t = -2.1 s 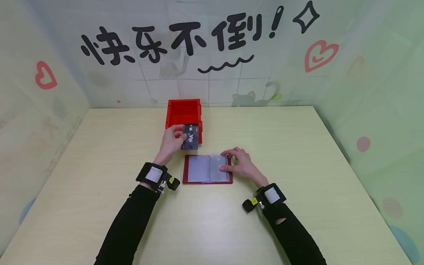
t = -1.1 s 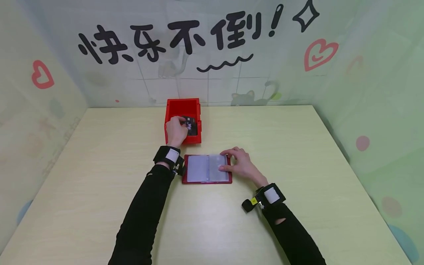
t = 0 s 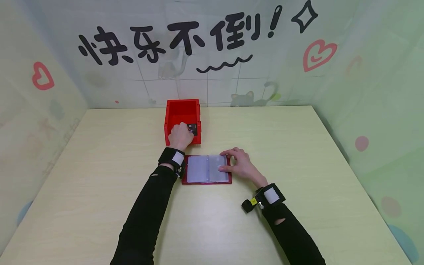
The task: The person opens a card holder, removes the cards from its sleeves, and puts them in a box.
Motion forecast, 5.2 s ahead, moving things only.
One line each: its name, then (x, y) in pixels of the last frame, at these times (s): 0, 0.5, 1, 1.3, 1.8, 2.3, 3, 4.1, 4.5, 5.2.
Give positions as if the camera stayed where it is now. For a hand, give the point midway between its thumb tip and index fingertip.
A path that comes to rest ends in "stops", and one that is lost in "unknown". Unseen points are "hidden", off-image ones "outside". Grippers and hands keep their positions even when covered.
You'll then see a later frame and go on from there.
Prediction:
left hand: (188, 134) (190, 132) (205, 159) (206, 163) (207, 165) (209, 159) (203, 160) (205, 159) stops

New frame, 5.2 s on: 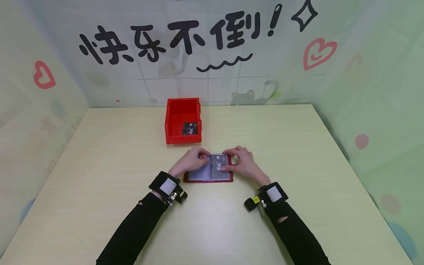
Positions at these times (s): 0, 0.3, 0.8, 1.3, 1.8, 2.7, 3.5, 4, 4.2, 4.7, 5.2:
black VIP card: (219, 166) (219, 166) (219, 166) (215, 166) (211, 167) (203, 165) (193, 149) (190, 129) (188, 126) (190, 125) (192, 127)
left hand: (207, 157) (208, 156) (209, 156) (207, 155) (207, 156) (199, 153) (189, 139) (182, 125) (181, 122) (186, 123) (190, 129)

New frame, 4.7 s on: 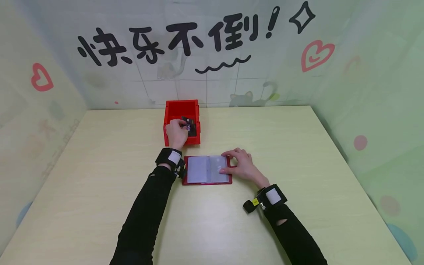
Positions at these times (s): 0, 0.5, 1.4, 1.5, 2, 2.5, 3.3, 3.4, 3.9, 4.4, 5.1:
left hand: (185, 124) (188, 130) (190, 135) (190, 133) (202, 158) (201, 165) (198, 158) (197, 158) (197, 161) (196, 160) (202, 160)
right hand: (218, 163) (218, 162) (218, 162) (218, 162) (218, 162) (218, 160) (206, 158) (205, 159) (212, 161) (218, 161) (218, 161)

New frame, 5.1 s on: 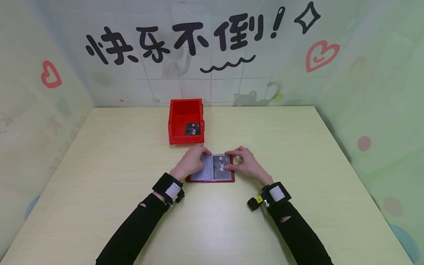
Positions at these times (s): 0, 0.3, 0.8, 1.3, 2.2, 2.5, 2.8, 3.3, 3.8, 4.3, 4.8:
black VIP card: (222, 167) (222, 167) (222, 167) (222, 167) (222, 167) (222, 167) (222, 167) (220, 168) (221, 167) (217, 168) (206, 166)

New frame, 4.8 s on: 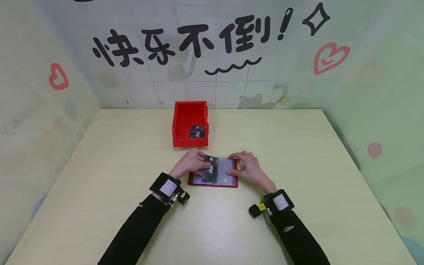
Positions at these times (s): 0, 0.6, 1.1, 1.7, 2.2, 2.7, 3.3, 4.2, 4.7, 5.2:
black VIP card: (210, 169) (195, 138) (195, 129) stops
left hand: (206, 160) (191, 131) (189, 124) (193, 129) (195, 133) (211, 148) (217, 166) (215, 157) (207, 155) (203, 158)
right hand: (224, 165) (225, 165) (225, 165) (224, 164) (225, 165) (225, 164) (225, 160) (216, 168) (225, 163) (225, 163)

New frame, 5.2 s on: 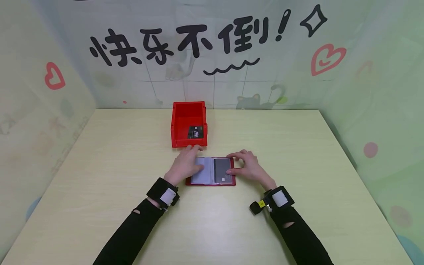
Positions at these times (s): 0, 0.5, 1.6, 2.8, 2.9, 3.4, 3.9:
plain dark chip card: (223, 171) (223, 171) (224, 170) (218, 170) (217, 170) (202, 164) (193, 139)
left hand: (202, 158) (209, 161) (212, 159) (213, 160) (212, 160) (198, 154) (190, 131)

